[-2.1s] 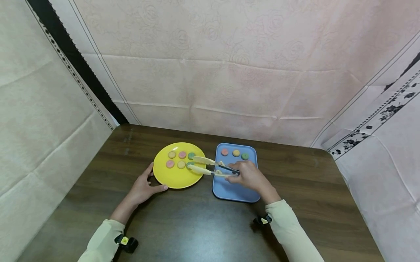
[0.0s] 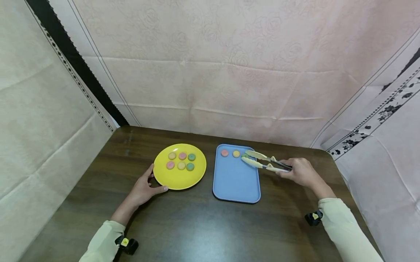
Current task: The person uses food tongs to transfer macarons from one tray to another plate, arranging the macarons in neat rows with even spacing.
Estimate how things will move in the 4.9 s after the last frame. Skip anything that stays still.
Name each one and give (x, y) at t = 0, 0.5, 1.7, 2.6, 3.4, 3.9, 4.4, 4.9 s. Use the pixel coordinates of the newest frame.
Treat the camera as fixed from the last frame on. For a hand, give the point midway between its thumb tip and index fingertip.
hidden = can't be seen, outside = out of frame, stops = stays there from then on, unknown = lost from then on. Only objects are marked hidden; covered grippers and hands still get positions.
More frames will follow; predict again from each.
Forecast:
cream-tipped food tongs: (268, 162) (268, 163) (236, 157) (193, 172) (195, 171) (221, 161) (252, 158) (255, 160)
green macaron: (245, 156) (245, 156) (212, 150) (169, 169) (168, 175) stops
right hand: (276, 168) (276, 168) (247, 164) (204, 176) (206, 175) (232, 167) (260, 165) (264, 167)

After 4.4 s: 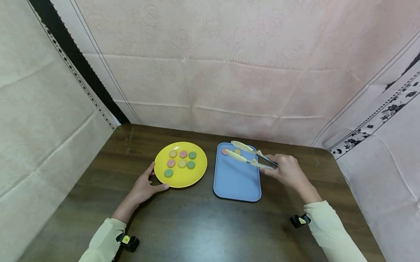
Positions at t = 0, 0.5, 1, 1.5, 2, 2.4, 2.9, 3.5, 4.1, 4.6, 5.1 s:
cream-tipped food tongs: (253, 156) (256, 159) (256, 160) (256, 160) (256, 157) (242, 154) (219, 162) (204, 173) (203, 176) (219, 165) (242, 154)
yellow macaron: (238, 151) (238, 151) (238, 152) (238, 152) (235, 146) (219, 143) (196, 154) (182, 168) (180, 174) stops
right hand: (261, 163) (265, 166) (264, 168) (265, 168) (265, 165) (252, 163) (229, 170) (213, 178) (213, 181) (230, 170) (252, 160)

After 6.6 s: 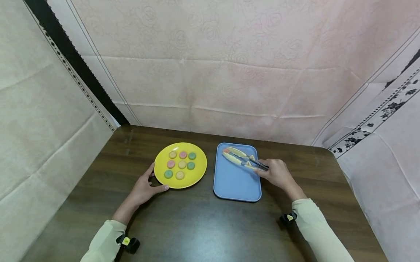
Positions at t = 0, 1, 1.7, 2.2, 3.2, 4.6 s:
cream-tipped food tongs: (246, 159) (235, 158) (217, 175) (214, 178) (249, 169) (293, 177)
pink macaron: (226, 151) (211, 148) (193, 169) (191, 173) stops
right hand: (254, 166) (245, 166) (227, 181) (224, 184) (258, 179) (296, 185)

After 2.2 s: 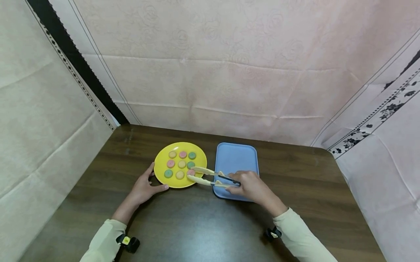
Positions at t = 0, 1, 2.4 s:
cream-tipped food tongs: (214, 178) (249, 168) (292, 177)
right hand: (224, 184) (258, 179) (296, 185)

